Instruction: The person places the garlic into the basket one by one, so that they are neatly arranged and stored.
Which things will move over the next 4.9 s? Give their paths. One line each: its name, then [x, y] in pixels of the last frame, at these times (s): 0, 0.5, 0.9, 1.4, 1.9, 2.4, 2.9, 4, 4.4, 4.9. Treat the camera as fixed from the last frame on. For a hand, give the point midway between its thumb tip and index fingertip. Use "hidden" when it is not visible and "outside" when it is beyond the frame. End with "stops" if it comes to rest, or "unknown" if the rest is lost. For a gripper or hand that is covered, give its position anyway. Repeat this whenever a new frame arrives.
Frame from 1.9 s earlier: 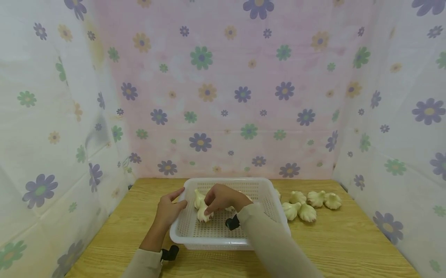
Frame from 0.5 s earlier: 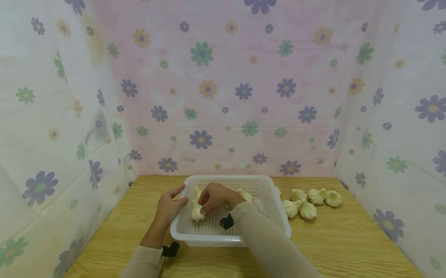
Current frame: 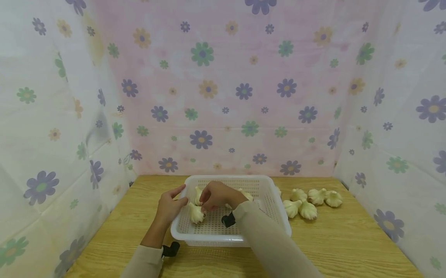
right hand: [205, 208] [205, 202] [212, 200] [232, 194] [256, 193] [277, 191] [299, 188] [313, 198] [312, 201] [311, 203]

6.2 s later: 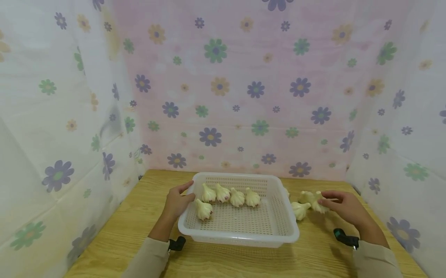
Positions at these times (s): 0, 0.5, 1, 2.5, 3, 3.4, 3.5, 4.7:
white garlic bulb: [319, 205] [317, 201] [312, 198] [283, 188] [269, 186] [256, 188] [253, 189] [230, 203]
right hand: [324, 198] [322, 194] [316, 191] [288, 183] [273, 180] [259, 182] [256, 183] [233, 198]

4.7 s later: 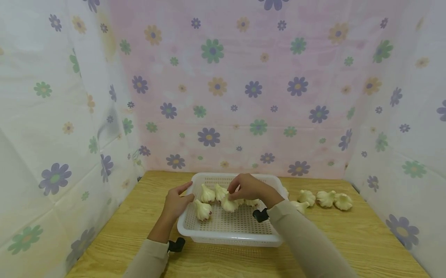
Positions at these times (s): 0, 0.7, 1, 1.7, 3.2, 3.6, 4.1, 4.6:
white garlic bulb: [229, 203] [223, 208] [223, 210] [222, 211] stops
right hand: [231, 198] [225, 202] [226, 204] [226, 208] [229, 197] [251, 190] [280, 181] [293, 187]

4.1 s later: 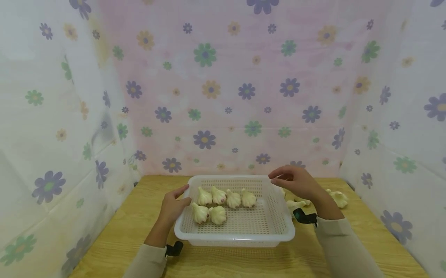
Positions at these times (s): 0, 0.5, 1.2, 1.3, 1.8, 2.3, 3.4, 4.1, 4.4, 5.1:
white garlic bulb: [293, 206] [293, 206] [293, 206] [293, 206] [293, 208] [293, 208] [295, 207] [294, 200] [293, 197] [292, 192]
right hand: [275, 181] [288, 187] [293, 199] [294, 199] [294, 205] [294, 206] [297, 205] [296, 198] [295, 195] [294, 190]

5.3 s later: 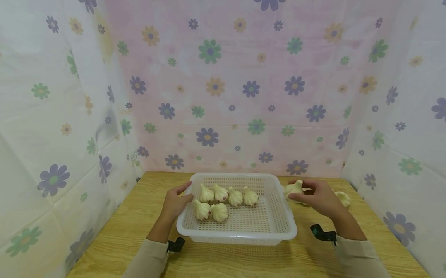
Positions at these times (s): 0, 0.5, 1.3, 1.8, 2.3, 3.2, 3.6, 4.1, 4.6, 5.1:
white garlic bulb: [293, 192] [286, 193] [263, 185] [247, 191] [240, 200] [237, 210] stops
right hand: [294, 190] [287, 192] [262, 187] [248, 192] [245, 202] [239, 208] [239, 209] [238, 207] [246, 193] [265, 171]

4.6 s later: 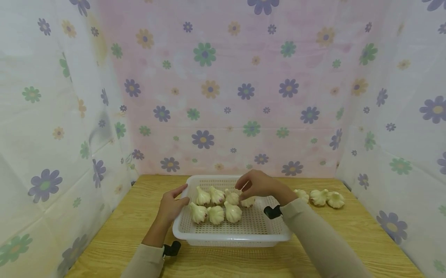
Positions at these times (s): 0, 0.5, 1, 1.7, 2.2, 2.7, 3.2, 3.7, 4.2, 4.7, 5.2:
white garlic bulb: [280, 192] [280, 192] [280, 192] [280, 192] [282, 193] [284, 198] [288, 203] [290, 204] [292, 197] [291, 191] [292, 188]
right hand: [242, 194] [261, 172] [281, 169] [281, 181] [276, 191] [283, 196] [293, 202] [298, 202] [301, 195] [303, 188] [300, 184]

